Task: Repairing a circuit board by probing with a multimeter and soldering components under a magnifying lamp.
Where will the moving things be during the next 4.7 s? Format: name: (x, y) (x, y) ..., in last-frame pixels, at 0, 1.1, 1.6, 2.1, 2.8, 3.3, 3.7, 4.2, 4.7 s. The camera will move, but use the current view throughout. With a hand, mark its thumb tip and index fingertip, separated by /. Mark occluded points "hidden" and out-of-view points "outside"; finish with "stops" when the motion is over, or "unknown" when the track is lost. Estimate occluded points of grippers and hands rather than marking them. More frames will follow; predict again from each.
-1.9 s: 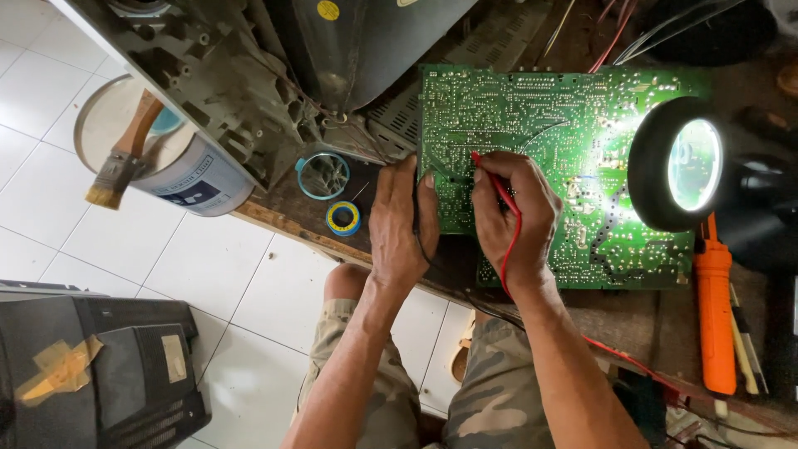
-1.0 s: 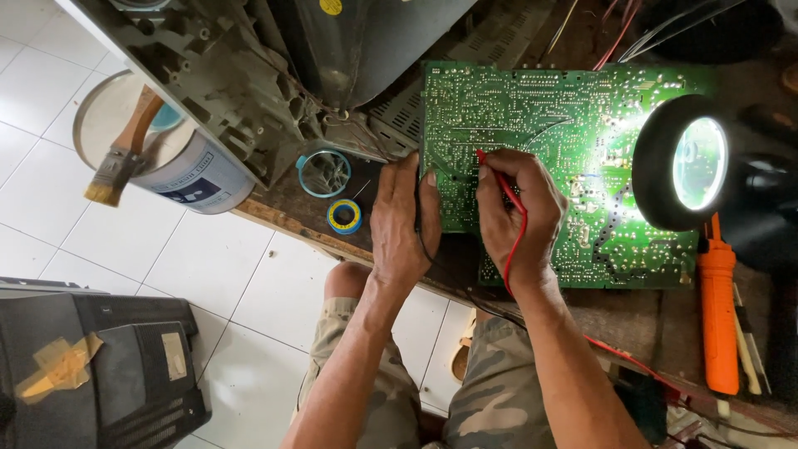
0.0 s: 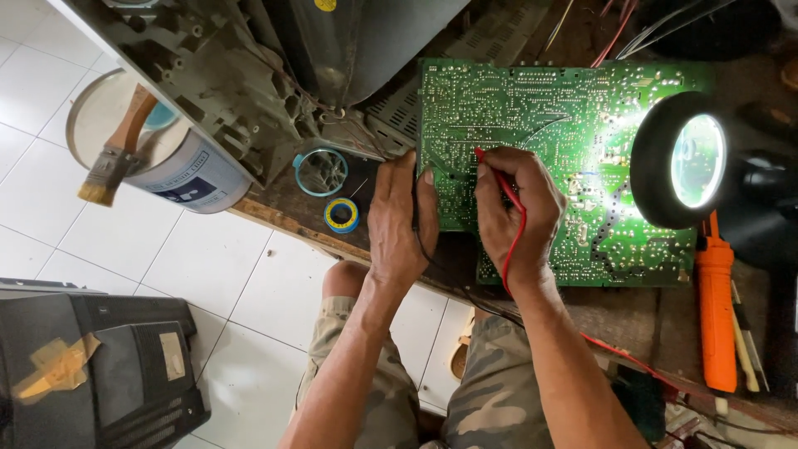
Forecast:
red multimeter probe: (503, 181) (502, 181) (503, 181) (506, 185) (509, 184) (520, 179) stops
right hand: (488, 166)/(485, 163) (490, 166)/(485, 162) (490, 165)/(486, 161) (495, 165)/(494, 163) (496, 165)/(494, 161) (505, 165)/(505, 160) (509, 166)/(509, 155) (515, 166)/(514, 154) (512, 169)/(512, 161)

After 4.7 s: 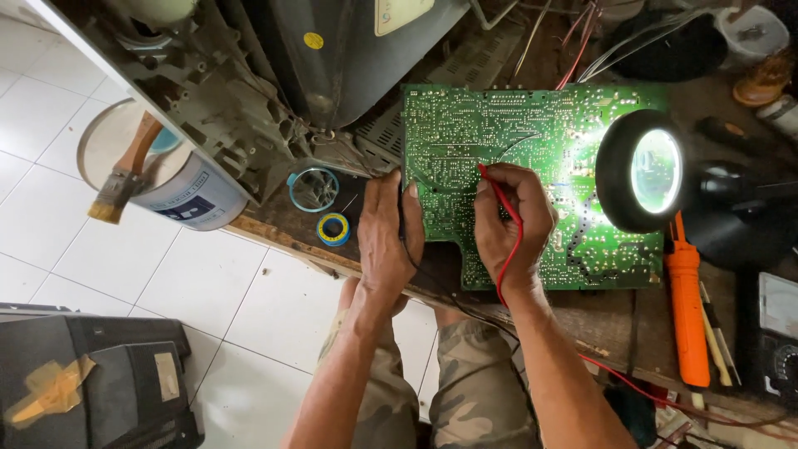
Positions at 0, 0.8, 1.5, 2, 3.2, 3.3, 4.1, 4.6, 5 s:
red multimeter probe: (500, 195) (496, 194) (492, 197) (491, 195) (495, 197) (496, 197) (494, 195) (516, 201) (467, 262)
black multimeter probe: (400, 205) (400, 203) (398, 205) (399, 205) (399, 202) (400, 203) (401, 204) (400, 207) (433, 233)
left hand: (411, 186)/(406, 164) (413, 184)/(410, 164) (410, 184)/(406, 163) (411, 185)/(407, 162) (412, 187)/(404, 160) (413, 185)/(405, 160) (413, 184)/(408, 161) (411, 187)/(398, 158) (426, 201)/(426, 183)
right hand: (489, 182)/(488, 175) (483, 181)/(481, 177) (479, 181)/(478, 177) (479, 180)/(476, 173) (482, 183)/(481, 178) (482, 182)/(481, 177) (480, 181)/(477, 178) (499, 179)/(487, 161) (432, 231)/(420, 210)

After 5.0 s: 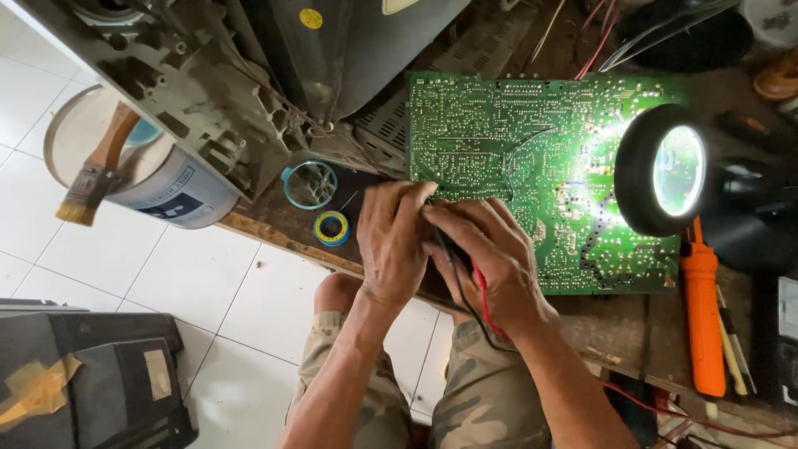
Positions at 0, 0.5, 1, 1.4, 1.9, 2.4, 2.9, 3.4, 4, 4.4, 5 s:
red multimeter probe: (478, 269) (538, 209) (518, 215) (511, 219) (501, 224) (506, 226) (508, 222) stops
black multimeter probe: (440, 237) (526, 180) (507, 190) (503, 193) (495, 197) (499, 197) (500, 194) stops
left hand: (432, 201)/(433, 181) (450, 193)/(403, 142) stops
right hand: (439, 235)/(427, 212) (511, 167)/(514, 152) (489, 177)/(494, 169) (486, 178)/(492, 175) (481, 179)/(486, 178) (483, 180)/(489, 178) stops

